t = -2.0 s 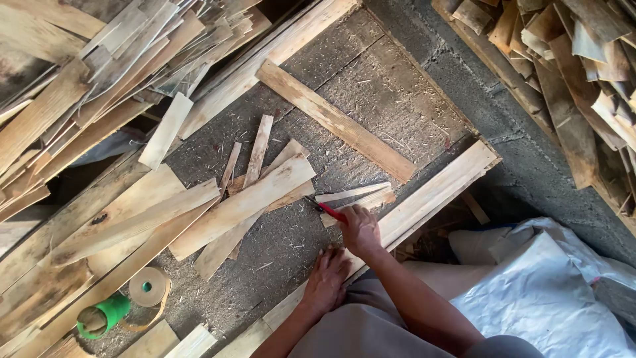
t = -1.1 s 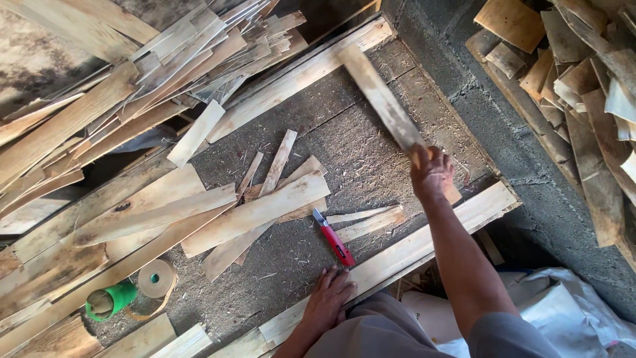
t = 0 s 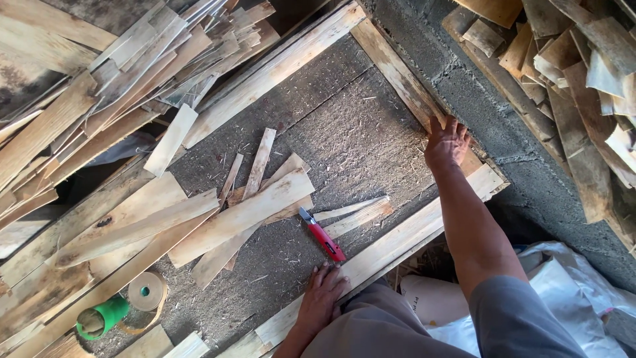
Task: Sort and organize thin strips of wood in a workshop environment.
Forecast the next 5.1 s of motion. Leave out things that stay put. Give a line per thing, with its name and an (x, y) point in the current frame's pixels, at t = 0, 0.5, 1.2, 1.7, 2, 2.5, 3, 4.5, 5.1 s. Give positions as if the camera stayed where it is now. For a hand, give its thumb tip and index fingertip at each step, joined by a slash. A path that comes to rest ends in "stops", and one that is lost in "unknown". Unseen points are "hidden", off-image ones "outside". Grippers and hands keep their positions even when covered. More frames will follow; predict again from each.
brown stained wood strip: (415, 96) (416, 94) (416, 91) (417, 92) (416, 92) (422, 104) (427, 109) (428, 109) (432, 101)
left hand: (336, 305)/(346, 280) (335, 305)/(345, 280) (335, 307)/(346, 279) (336, 303)/(346, 278) (337, 307)/(347, 279) (343, 313)/(352, 290) (349, 318)/(355, 299) (349, 314)/(346, 282) (335, 185)/(329, 171)
right hand: (432, 136)/(434, 116) (440, 138)/(436, 113) (435, 137)/(444, 112) (446, 152)/(445, 122) (440, 145)/(442, 120) (416, 120)/(415, 98) (411, 109)/(402, 88) (402, 101)/(406, 75) (382, 63)/(383, 37)

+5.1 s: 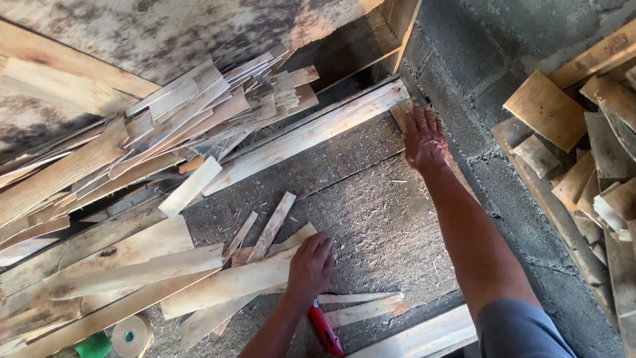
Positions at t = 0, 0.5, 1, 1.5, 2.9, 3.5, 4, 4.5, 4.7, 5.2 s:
brown stained wood strip: (452, 179) (455, 189) (455, 182) (450, 177) (448, 183) (438, 182) stops
left hand: (334, 255)/(331, 238) (323, 142)/(339, 122) (318, 137)/(342, 121) (315, 142)/(340, 124) outside/(373, 347) outside/(373, 347) outside/(370, 345) outside/(369, 346) outside/(370, 349) outside/(373, 352)
right hand: (404, 132)/(409, 108) (402, 127)/(404, 104) (402, 126)/(398, 103) (397, 124)/(397, 102) (455, 296)/(479, 282) (481, 271)/(503, 260) (484, 270)/(506, 262) (483, 271)/(507, 264) (479, 266)/(508, 259) (457, 238)/(488, 222)

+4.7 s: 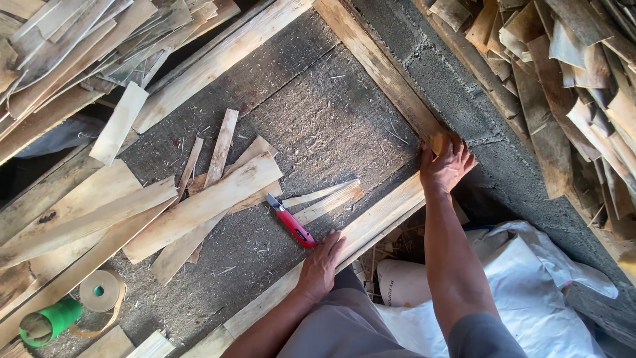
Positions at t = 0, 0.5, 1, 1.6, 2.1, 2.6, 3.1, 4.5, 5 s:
brown stained wood strip: (381, 72) (383, 67) (385, 67) (387, 67) (381, 68) (379, 64) (352, 77) stops
red utility knife: (292, 223) (292, 223) (292, 223) (292, 223) (292, 223) (292, 223) (292, 223) (216, 268) (147, 335)
left hand: (328, 261)/(343, 237) (332, 261)/(345, 239) (333, 261)/(346, 240) (337, 262)/(348, 242) (341, 263)/(350, 243) (301, 276)/(301, 268) (196, 308)/(206, 312) (146, 318)/(147, 317) (148, 319)/(145, 311)
right hand: (426, 146)/(449, 133) (404, 125)/(429, 103) (412, 122)/(436, 106) (417, 120)/(433, 102) (415, 125)/(428, 100) (414, 122)/(435, 99) (304, 206)/(300, 180) (211, 272)/(213, 259) (154, 341)/(146, 336)

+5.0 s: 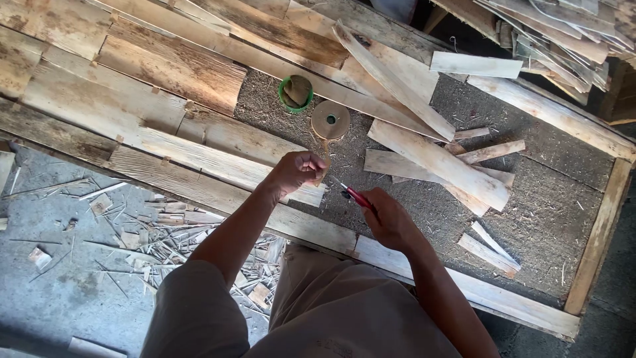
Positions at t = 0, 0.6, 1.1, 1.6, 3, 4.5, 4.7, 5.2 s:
red utility knife: (362, 200) (355, 195) (352, 194) (348, 197) (360, 191) (344, 190) (359, 188) (389, 195)
left hand: (321, 176)/(323, 168) (326, 182)/(333, 168) (325, 185)/(332, 168) (329, 185)/(339, 170) (308, 170)/(310, 170) (318, 172)/(329, 155) (300, 158)/(297, 137) (324, 153)/(325, 131)
right hand: (365, 210)/(358, 199) (360, 201)/(356, 189) (358, 200)/(353, 189) (360, 208)/(354, 195) (365, 198)/(361, 188) (353, 200)/(348, 189) (365, 194)/(364, 189) (340, 160)/(340, 143)

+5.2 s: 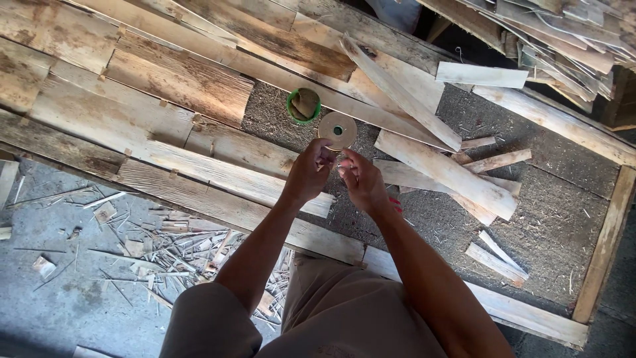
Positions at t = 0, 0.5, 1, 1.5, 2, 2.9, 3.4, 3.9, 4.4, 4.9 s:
small piece of brown tape: (335, 152) (323, 138) (308, 121) (300, 111) (301, 111) (305, 111) (303, 112) (301, 112) (302, 117) (332, 153)
left hand: (329, 164)/(330, 143) (324, 136)/(321, 133) (304, 118)/(303, 111) (293, 105)/(285, 91) (305, 108)/(275, 107) (300, 109)/(281, 92) (301, 113)/(292, 100) (297, 108)/(288, 100) (292, 116)/(280, 105) (335, 162)/(328, 141)
right hand: (345, 171)/(345, 154) (331, 136)/(332, 133) (315, 122)/(317, 119) (309, 113)/(312, 110) (312, 111)/(318, 105) (316, 111)/(323, 101) (313, 111)/(318, 99) (307, 110)/(321, 105) (314, 113)/(321, 113) (338, 163)/(336, 162)

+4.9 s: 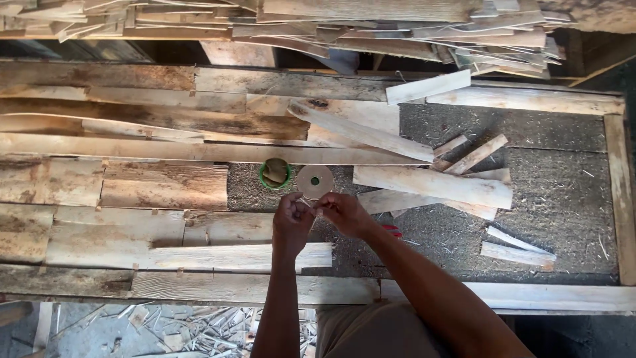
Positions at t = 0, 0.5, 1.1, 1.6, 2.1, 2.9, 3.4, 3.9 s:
small piece of brown tape: (310, 204) (390, 228) (564, 296) (613, 299) (608, 296) (595, 284) (596, 282) (591, 285)
left hand: (314, 211)/(302, 194) (392, 232)/(385, 212) (520, 280)/(523, 267) (550, 285)/(571, 277) (579, 297)/(601, 277) (585, 289)/(602, 272) (568, 274)/(577, 274) (580, 272)/(576, 260)
right hand: (318, 211)/(317, 210) (396, 235)/(398, 238) (567, 300)/(563, 299) (622, 307)/(622, 304) (607, 303)/(605, 302) (601, 288)/(597, 289) (606, 287)/(599, 286) (595, 285)/(604, 302)

